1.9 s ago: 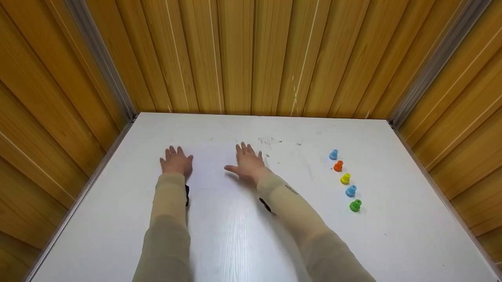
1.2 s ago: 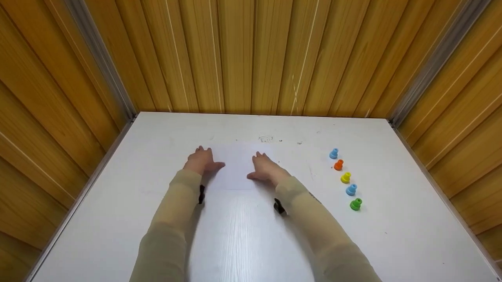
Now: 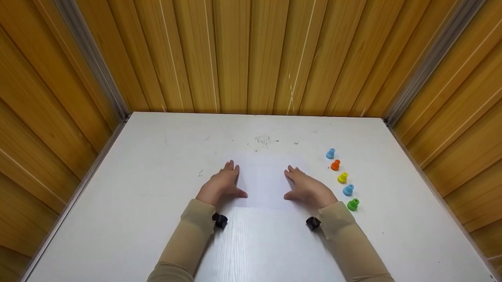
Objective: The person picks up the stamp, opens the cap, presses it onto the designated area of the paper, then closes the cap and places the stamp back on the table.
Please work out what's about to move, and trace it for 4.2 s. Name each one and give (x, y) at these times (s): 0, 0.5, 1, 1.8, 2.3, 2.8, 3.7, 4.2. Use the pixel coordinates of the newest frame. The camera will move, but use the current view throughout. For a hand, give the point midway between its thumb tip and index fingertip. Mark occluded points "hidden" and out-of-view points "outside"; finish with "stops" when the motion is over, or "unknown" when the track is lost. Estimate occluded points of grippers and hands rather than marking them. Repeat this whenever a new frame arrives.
green stamp: (354, 204) (354, 204) (354, 204) (354, 204) (354, 204) (352, 200) (290, 169) (269, 164)
green stamp cap: (352, 208) (352, 208) (352, 208) (352, 208) (352, 208) (350, 204) (288, 174) (267, 168)
right hand: (289, 186) (296, 177) (347, 176) (357, 205) (357, 204) (356, 199) (294, 169) (273, 164)

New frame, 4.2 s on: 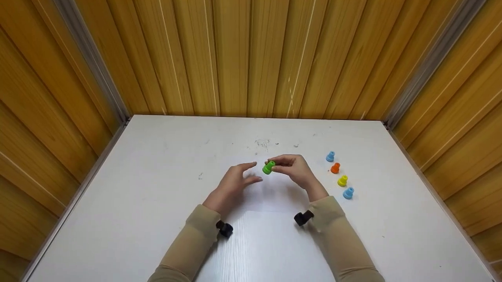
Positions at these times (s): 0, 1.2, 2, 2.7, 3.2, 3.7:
green stamp: (269, 167) (264, 163) (254, 154) (246, 163) stops
green stamp cap: (267, 171) (258, 167) (233, 160) stops
left hand: (263, 173) (264, 170) (238, 163) stops
right hand: (273, 167) (268, 164) (258, 154) (248, 165) stops

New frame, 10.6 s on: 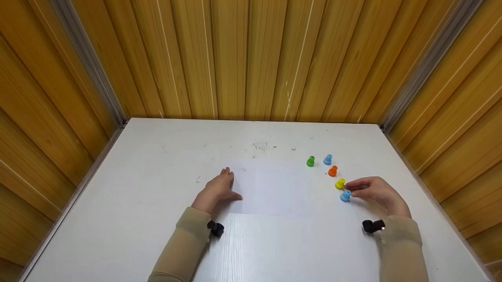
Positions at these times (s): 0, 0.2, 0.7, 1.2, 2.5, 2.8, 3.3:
light blue stamp: (346, 196) (346, 196) (345, 196) (345, 194) (340, 179) (333, 173) (310, 171)
light blue stamp cap: (344, 200) (344, 200) (343, 200) (343, 197) (338, 182) (330, 176) (306, 173)
right hand: (351, 192) (350, 194) (347, 196) (349, 193) (345, 177) (337, 171) (315, 170)

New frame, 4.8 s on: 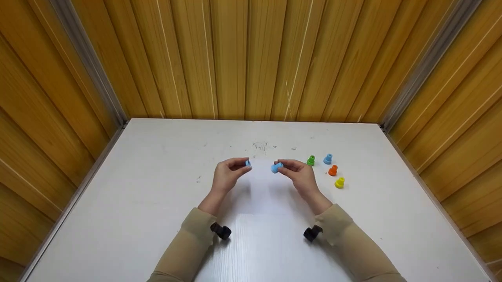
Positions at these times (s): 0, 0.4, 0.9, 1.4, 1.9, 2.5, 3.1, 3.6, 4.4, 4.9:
light blue stamp: (277, 168) (260, 160) (257, 166) (257, 166) (257, 167) (257, 166) (257, 166) (257, 167) (257, 166) (270, 156)
left hand: (254, 167) (244, 165) (243, 166) (243, 166) (244, 166) (245, 167) (245, 167) (245, 167) (246, 167) (249, 167)
right hand: (281, 167) (264, 161) (260, 167) (259, 169) (259, 170) (260, 170) (259, 170) (260, 170) (260, 169) (273, 157)

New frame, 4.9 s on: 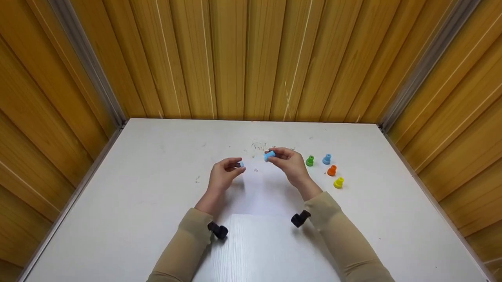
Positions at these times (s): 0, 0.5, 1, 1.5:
light blue stamp: (269, 156) (269, 170) (267, 174) (266, 174)
light blue stamp cap: (242, 164) (257, 173) (262, 176) (262, 177)
left hand: (248, 167) (263, 176) (266, 179) (267, 180)
right hand: (272, 157) (273, 171) (270, 175) (270, 176)

